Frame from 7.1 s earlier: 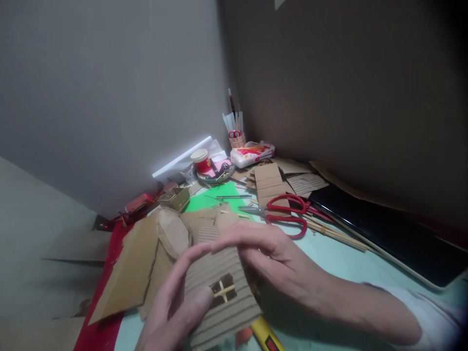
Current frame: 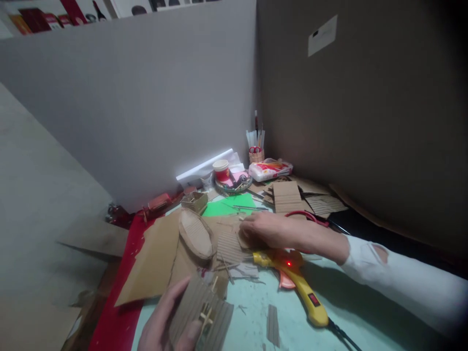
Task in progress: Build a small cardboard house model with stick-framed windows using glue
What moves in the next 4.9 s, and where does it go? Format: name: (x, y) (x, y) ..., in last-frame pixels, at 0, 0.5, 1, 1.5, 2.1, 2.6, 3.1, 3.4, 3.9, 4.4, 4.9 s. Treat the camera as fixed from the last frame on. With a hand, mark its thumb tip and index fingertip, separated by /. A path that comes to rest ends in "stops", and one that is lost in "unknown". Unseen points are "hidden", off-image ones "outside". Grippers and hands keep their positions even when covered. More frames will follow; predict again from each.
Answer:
corrugated cardboard house wall with stick-framed windows: hidden hidden (203, 321) (215, 348) (207, 335) (203, 318) (201, 310) (200, 305) (205, 320) (208, 336) (215, 331)
rounded corrugated cardboard base piece: (246, 236) (243, 226) (249, 265) (247, 308) (248, 320) (260, 302) (261, 282) (259, 281) (241, 281) (228, 291) (230, 286)
right hand: (249, 244)/(245, 237) (240, 221)/(238, 217) (249, 251)/(240, 237) (240, 275)/(240, 269) (237, 289)/(238, 282) (258, 282)/(241, 254) (255, 269)/(260, 256) (255, 260)/(265, 260) (256, 275)/(242, 259) (248, 319)/(228, 271) (247, 297)/(230, 268)

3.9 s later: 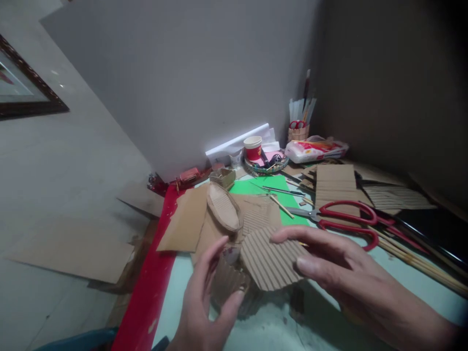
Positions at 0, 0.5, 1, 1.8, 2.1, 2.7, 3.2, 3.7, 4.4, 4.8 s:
corrugated cardboard house wall with stick-framed windows: (230, 282) (232, 294) (240, 293) (262, 301) (266, 301) (261, 267) (264, 235) (265, 249) (286, 260) (283, 262)
rounded corrugated cardboard base piece: (273, 258) (258, 264) (260, 260) (289, 292) (296, 293) (269, 291) (263, 255) hidden hidden (255, 260)
left hand: (236, 285)/(221, 242) (237, 288)/(219, 243) (239, 288)/(223, 242) (259, 283)/(253, 253) (261, 270)/(261, 247) (261, 243)/(266, 237) (234, 218)/(238, 212) (272, 258)/(266, 227) (271, 265)/(263, 237) (274, 269)/(260, 235)
right hand: (292, 257)/(274, 238) (279, 295)/(257, 246) (277, 274)/(259, 244) (278, 267)/(250, 255) (283, 275)/(253, 243) (280, 283)/(253, 250) (285, 244)/(269, 225) (283, 252)/(271, 239) (293, 291)/(283, 225) (298, 276)/(273, 252)

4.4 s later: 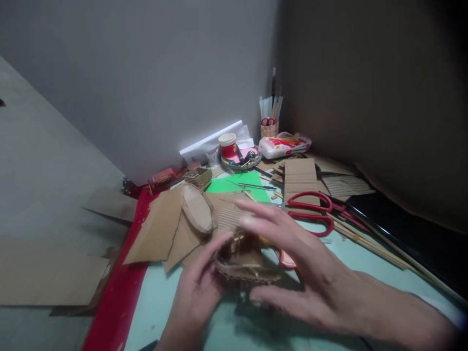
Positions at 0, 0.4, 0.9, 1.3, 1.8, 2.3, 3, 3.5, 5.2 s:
corrugated cardboard house wall with stick-framed windows: (247, 259) (246, 261) (244, 252) (248, 250) (250, 246) (247, 254) (244, 254) (247, 253) (215, 281)
rounded corrugated cardboard base piece: hidden (221, 262) (221, 252) (225, 245) (226, 244) (223, 251) (218, 258) (225, 269) hidden
left hand: (234, 266)/(230, 236) (239, 269)/(227, 235) (192, 265)/(219, 226) (242, 274)/(212, 227) (245, 273)/(219, 225) (245, 277)/(217, 226) (213, 246)/(215, 223) (212, 247)/(220, 230) unknown
right hand: (253, 291)/(238, 226) (260, 273)/(233, 253) (239, 283)/(222, 236) (267, 262)/(249, 230) (262, 256)/(253, 223) (261, 270)/(252, 226) (249, 270)/(240, 210) (250, 252)/(245, 221) (240, 307)/(216, 249)

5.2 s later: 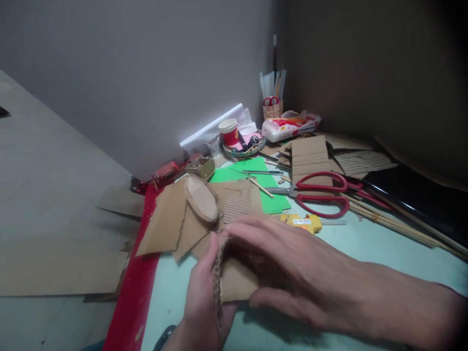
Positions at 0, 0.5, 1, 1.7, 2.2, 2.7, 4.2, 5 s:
corrugated cardboard house wall with stick-framed windows: (223, 268) (218, 270) (218, 277) (236, 278) (241, 272) (236, 258) (252, 295) (260, 264)
rounded corrugated cardboard base piece: hidden hidden hidden hidden (221, 279) (215, 272) (219, 273) (227, 252)
right hand: (251, 292)/(222, 236) (264, 283)/(213, 260) (259, 288)/(226, 256) (251, 256)/(242, 269) (268, 247)/(257, 262) (347, 162)/(344, 199) (277, 260)/(242, 266) (284, 231)/(251, 229)

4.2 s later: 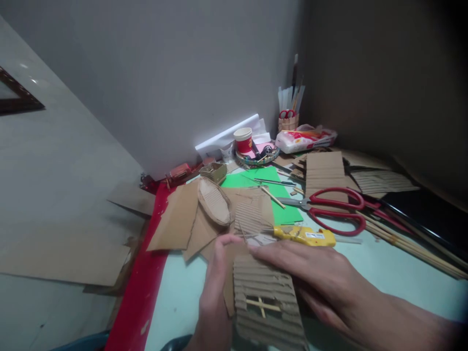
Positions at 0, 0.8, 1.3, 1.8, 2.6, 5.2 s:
corrugated cardboard house wall with stick-framed windows: (266, 300) (275, 271) (269, 259) (268, 253) (266, 267) (270, 275)
rounded corrugated cardboard base piece: (232, 276) (241, 256) (250, 268) (261, 283) (241, 251) (241, 243)
left hand: (216, 240)/(240, 242) (230, 238)/(244, 227) unknown
right hand: (293, 269)/(258, 270) (301, 241)/(270, 235) (295, 236)/(272, 241) (293, 234)/(267, 229) (299, 244)/(266, 248) (297, 256)/(261, 221)

